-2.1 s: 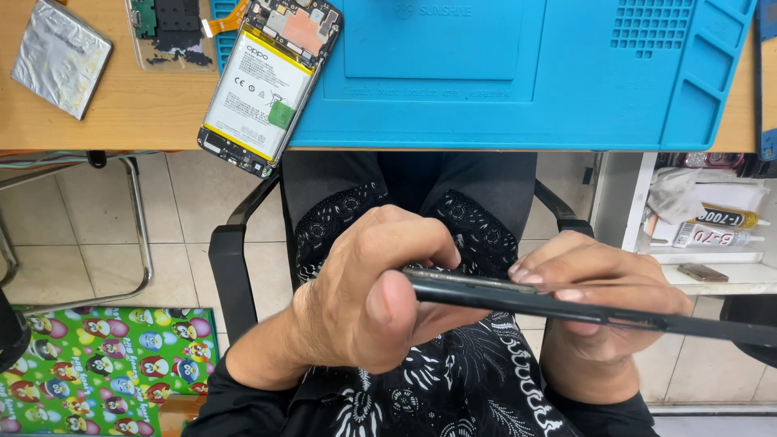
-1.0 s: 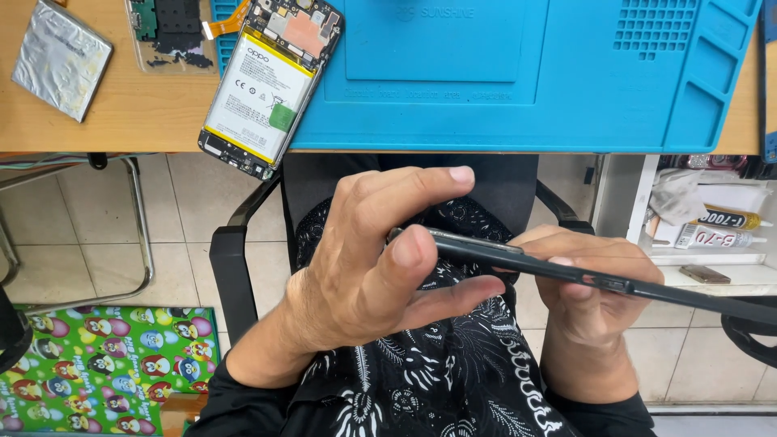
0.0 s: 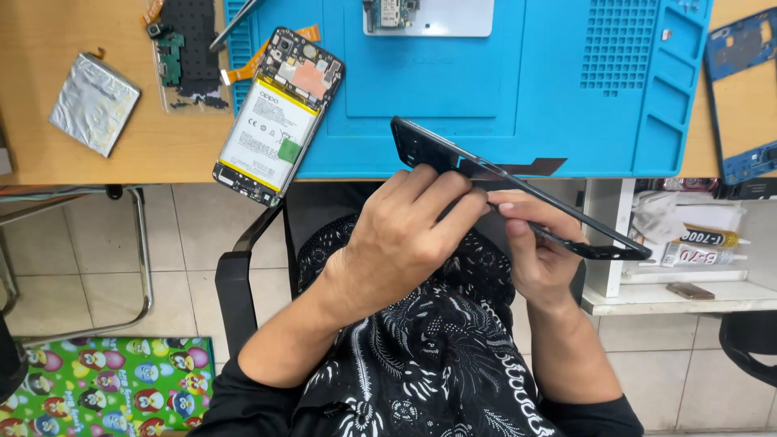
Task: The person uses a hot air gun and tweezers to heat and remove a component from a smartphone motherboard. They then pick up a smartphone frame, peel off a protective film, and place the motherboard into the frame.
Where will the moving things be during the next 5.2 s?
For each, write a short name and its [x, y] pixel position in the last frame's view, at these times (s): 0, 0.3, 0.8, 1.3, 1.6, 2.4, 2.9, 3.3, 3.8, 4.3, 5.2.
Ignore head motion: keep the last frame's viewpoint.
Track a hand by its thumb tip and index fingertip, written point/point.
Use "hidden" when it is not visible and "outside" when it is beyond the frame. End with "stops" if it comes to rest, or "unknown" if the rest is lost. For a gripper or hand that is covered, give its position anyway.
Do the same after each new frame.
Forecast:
black plastic phone frame: [516, 194] [505, 173] [501, 148] [561, 121] [580, 105] [577, 118] [554, 190] [561, 202] [558, 225] [558, 229] [555, 234]
left hand: [472, 185]/[469, 205] [477, 175]/[461, 196] [480, 158]/[461, 171] [414, 123]/[406, 125] [386, 123]/[379, 127] [400, 138]/[397, 142] [482, 212]/[479, 206] [495, 230]/[489, 218] [495, 218]/[494, 234] [490, 246]/[518, 221] [480, 235]/[480, 243]
right hand: [517, 218]/[503, 210] [506, 203]/[497, 197] [503, 178]/[494, 170] [549, 157]/[537, 149] [563, 148]/[555, 142] [562, 163]/[554, 156] [545, 222]/[533, 210] [546, 240]/[532, 234] [546, 250]/[533, 243] [547, 247]/[538, 240] [545, 260]/[530, 255]

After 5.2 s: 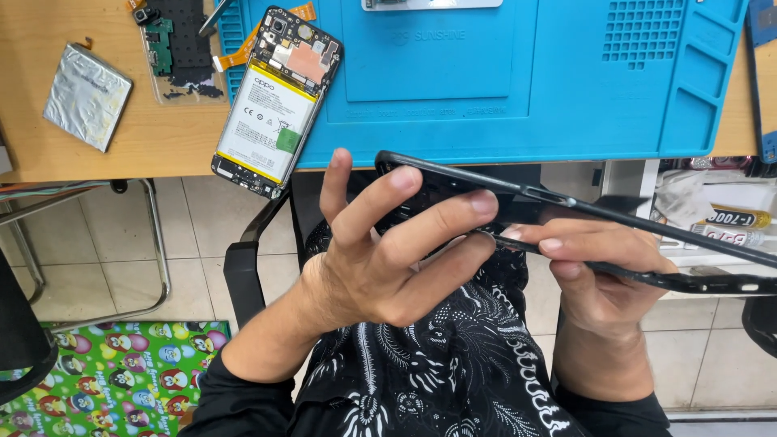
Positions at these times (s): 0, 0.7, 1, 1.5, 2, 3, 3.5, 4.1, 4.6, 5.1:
black plastic phone frame: [571, 228] [569, 238] [569, 242] [569, 244] [559, 218] [460, 205] [279, 235] [292, 245] [304, 232] [463, 106]
opened Oppo phone with battery and screen: [278, 102] [278, 102] [278, 102] [278, 102] [278, 102] [278, 102] [278, 102] [292, 92] [512, 107] [545, 260]
left hand: [488, 232]/[487, 239] [493, 230]/[485, 239] [475, 250]/[481, 256] [496, 251]/[496, 253] [489, 250]/[480, 251] [337, 231]/[323, 197] [191, 249]/[183, 224] [203, 247]/[195, 217] [223, 213]/[215, 175] [523, 74]/[554, 58]
right hand: [559, 255]/[542, 249] [552, 261]/[541, 252] [558, 268]/[546, 257] [551, 259]/[540, 253] [543, 263]/[532, 254] [448, 259]/[437, 251] [358, 178]/[358, 118] [296, 103]/[314, 19] [533, 96]/[577, 62] [577, 263]/[620, 239]

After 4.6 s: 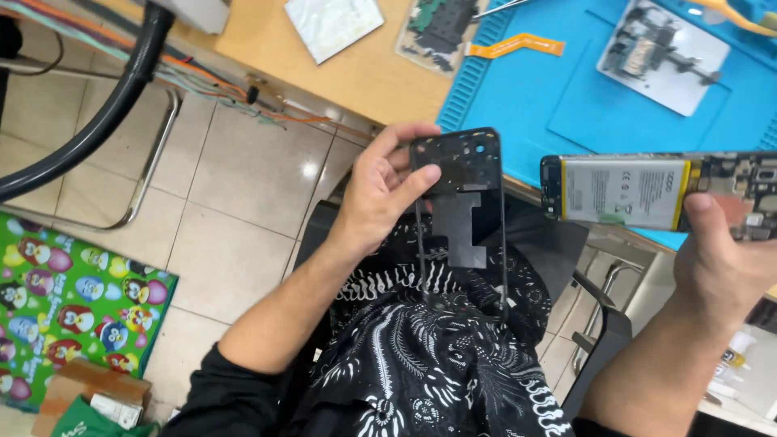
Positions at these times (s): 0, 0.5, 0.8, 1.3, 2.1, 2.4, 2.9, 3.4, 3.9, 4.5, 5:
black plastic phone frame: [461, 218] [617, 176] [596, 178] [639, 165] stops
opened Oppo phone with battery and screen: [665, 194] [600, 329] [566, 312] [559, 303] [580, 314] [617, 305] [635, 292] [629, 296] [621, 298] [618, 296] [611, 295]
left hand: [442, 170]/[438, 135] [692, 174]/[722, 173] [662, 181]/[689, 186] [655, 161]/[702, 142] [638, 182]/[660, 149] [647, 173]/[658, 143] [660, 146]/[676, 143] [663, 142]/[676, 139] [661, 150]/[667, 134] [656, 157]/[671, 138] [644, 139]/[665, 127]
right hand: [694, 193]/[740, 184] [636, 339]/[673, 333] [602, 319]/[623, 310] [591, 310]/[614, 299] [610, 320]/[639, 305] [648, 309]/[683, 296] [668, 294]/[700, 279] [662, 297]/[696, 285] [656, 299]/[686, 289] [651, 297]/[684, 284] [646, 298]/[681, 284]

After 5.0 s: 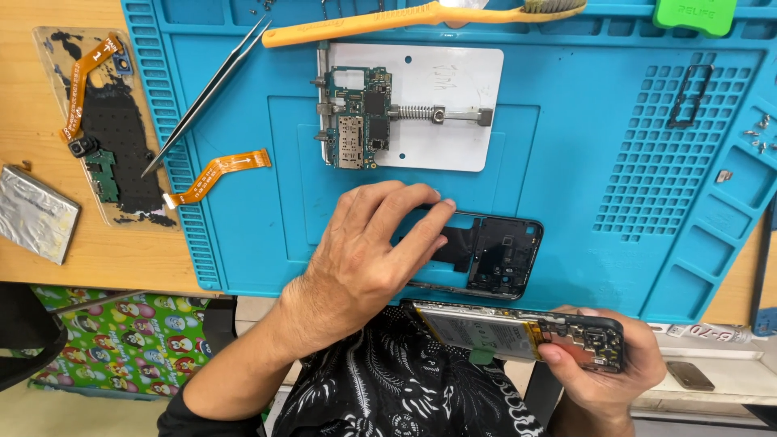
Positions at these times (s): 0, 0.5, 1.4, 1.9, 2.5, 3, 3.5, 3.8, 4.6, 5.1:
black plastic phone frame: [439, 250] [439, 250] [439, 250] [439, 250] [439, 250] [439, 250] [439, 250] [440, 251] [454, 283] [442, 334]
opened Oppo phone with battery and screen: [516, 335] [514, 333] [517, 342] [425, 421] [407, 418] [442, 288] [443, 254] [443, 252] [453, 283] [441, 336]
left hand: [432, 219]/[446, 205] [418, 190]/[440, 203] [423, 393]/[437, 357] outside/[405, 436] outside/[380, 402] [400, 317]/[415, 284] [399, 292]/[416, 255] [401, 286]/[413, 254] [419, 274]/[438, 248] [416, 346]/[424, 344]
right hand: [545, 346]/[593, 318] [543, 344]/[591, 316] [564, 355]/[611, 319] [483, 409]/[489, 356] [554, 408]/[592, 353] [535, 330]/[560, 297] [478, 299]/[509, 261] [476, 295]/[506, 258] [485, 275]/[491, 249] [469, 331]/[466, 322]

